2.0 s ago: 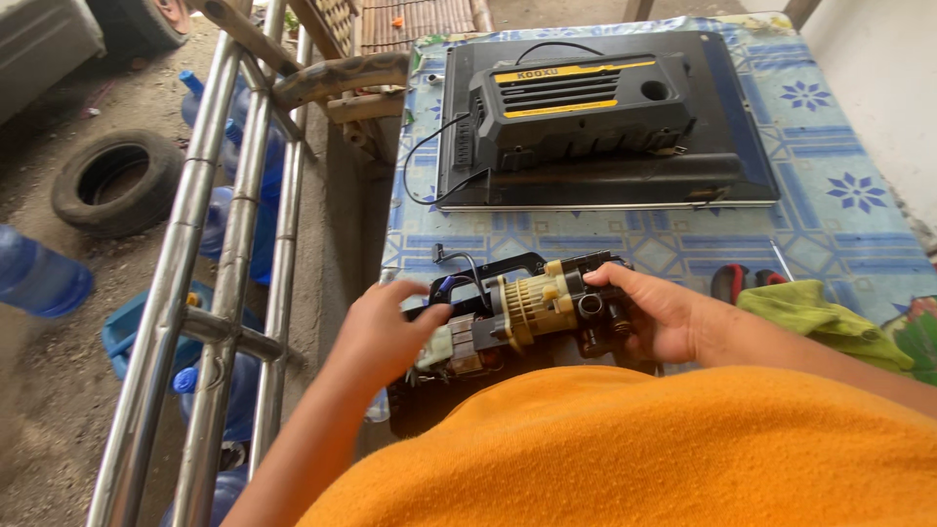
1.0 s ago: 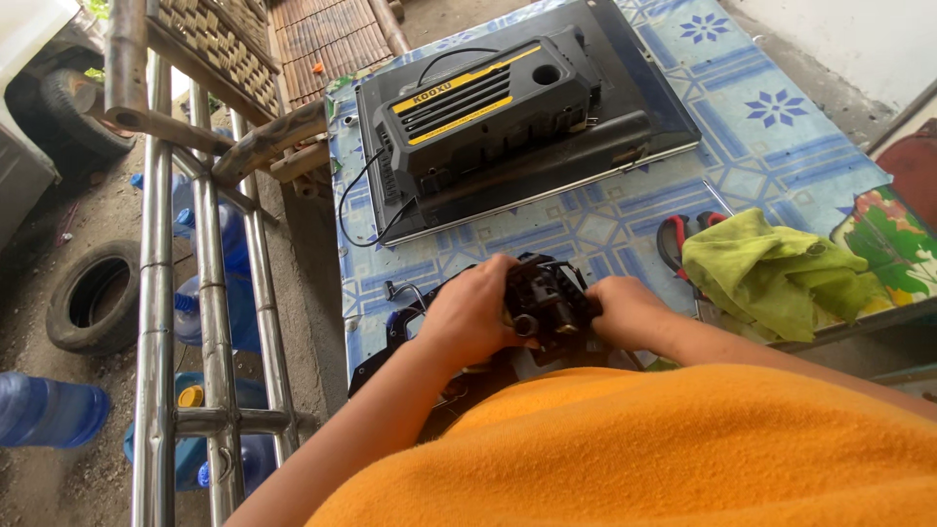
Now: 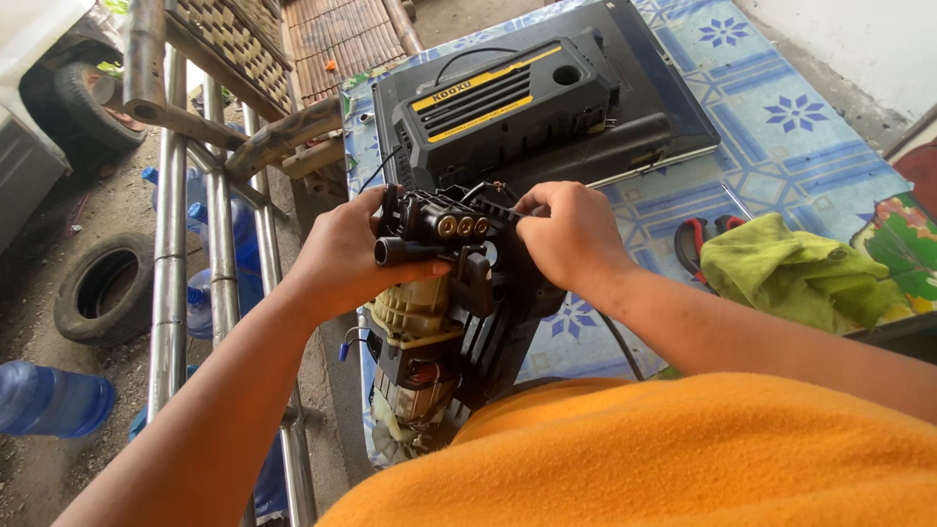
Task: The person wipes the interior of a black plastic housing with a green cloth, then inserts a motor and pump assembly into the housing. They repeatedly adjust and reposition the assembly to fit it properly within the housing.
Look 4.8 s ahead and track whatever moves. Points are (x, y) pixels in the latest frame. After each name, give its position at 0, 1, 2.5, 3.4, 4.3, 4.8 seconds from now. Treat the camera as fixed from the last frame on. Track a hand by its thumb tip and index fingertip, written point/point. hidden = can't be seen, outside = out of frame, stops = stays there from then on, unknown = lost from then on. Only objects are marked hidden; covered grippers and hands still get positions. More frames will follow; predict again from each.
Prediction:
motor and pump assembly: (419, 310) (344, 293) (312, 286) (313, 294) (403, 286) (474, 276)
open black plastic housing: (498, 315) (497, 296) (503, 325) stops
left hand: (441, 274)/(412, 215) (335, 273)/(275, 213) (292, 242)/(202, 253) (289, 248)/(200, 271) (426, 269)/(345, 189) (506, 269)/(454, 172)
right hand: (525, 223)/(521, 215) (560, 209)/(561, 195) (597, 290)/(606, 240) (443, 346)/(449, 343) (582, 225)/(591, 209) (585, 286)/(592, 279)

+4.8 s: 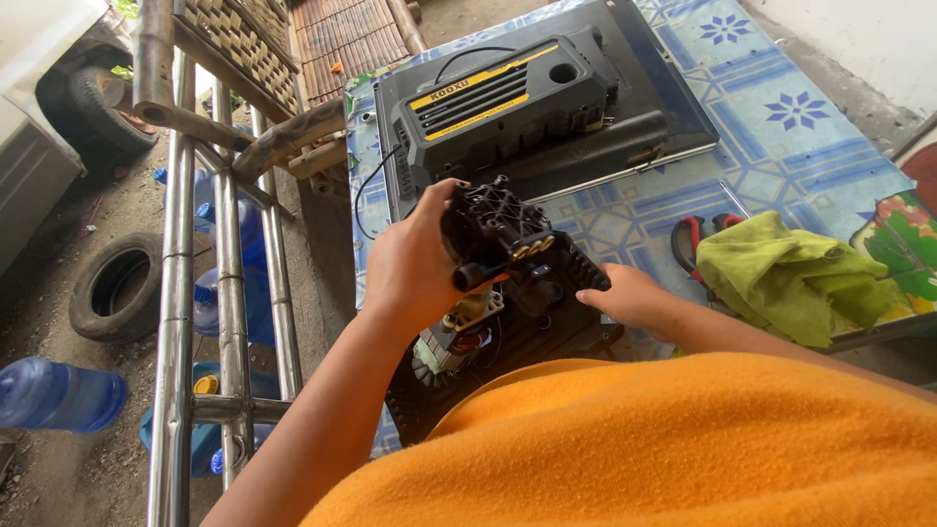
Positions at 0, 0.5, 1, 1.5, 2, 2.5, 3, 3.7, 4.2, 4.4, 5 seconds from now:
motor and pump assembly: (468, 285) (508, 293) (516, 299) (497, 304) (476, 332) (472, 344) (430, 364) (429, 359) (435, 343) (442, 348) (457, 370)
open black plastic housing: (505, 334) (510, 337) (503, 343) (492, 357) stops
left hand: (499, 279)/(450, 183) (544, 291)/(511, 206) (552, 301)/(535, 216) (458, 340)/(434, 285) (455, 399)/(427, 344) (462, 409)/(440, 363) (446, 425)/(427, 376) (405, 400)/(383, 358) (380, 362)/(373, 323) (393, 370)/(388, 336) (432, 417)/(419, 390)
right hand: (582, 296)/(590, 289) (575, 278)/(579, 280) (582, 285)/(586, 283) (602, 218)/(590, 236) (539, 251)/(566, 235) (557, 274)/(562, 248) (542, 295)/(527, 241) (534, 226)/(512, 191) (535, 204)/(520, 213) (552, 222)/(532, 220) (564, 295)/(540, 281)

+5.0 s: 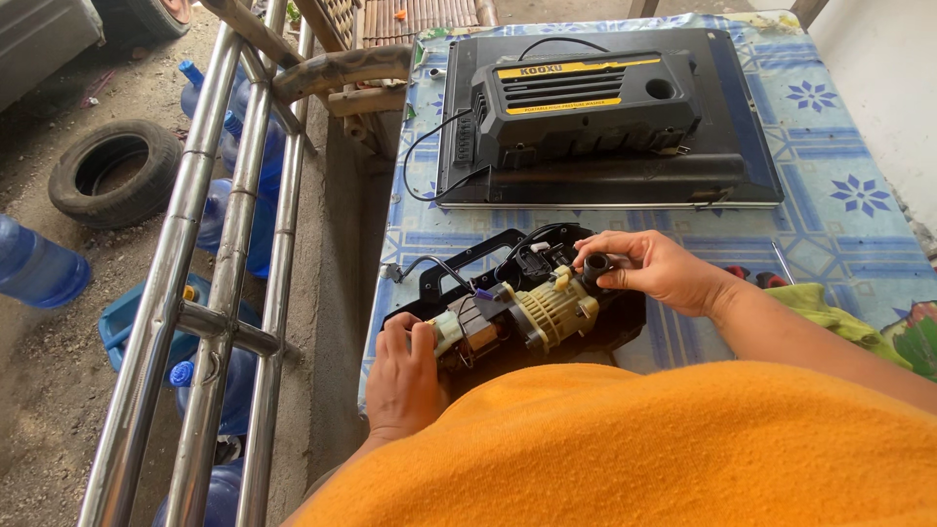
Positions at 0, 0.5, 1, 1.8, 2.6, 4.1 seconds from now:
motor and pump assembly: (524, 315) (547, 311) stops
open black plastic housing: (512, 315) (512, 315) (534, 310) (553, 312) stops
green cloth: (834, 319) (834, 319) (834, 319) (834, 319) (672, 192) (549, 187)
left hand: (431, 370)/(428, 340) (400, 339)/(355, 327) (457, 301)/(408, 327) (406, 171)/(466, 181) (435, 155)/(502, 151) (471, 240)/(474, 208)
right hand: (598, 286)/(578, 266) (618, 241)/(613, 232) (645, 267)/(627, 272) (817, 169)/(741, 164) (682, 189)/(664, 166) (563, 208)/(565, 182)

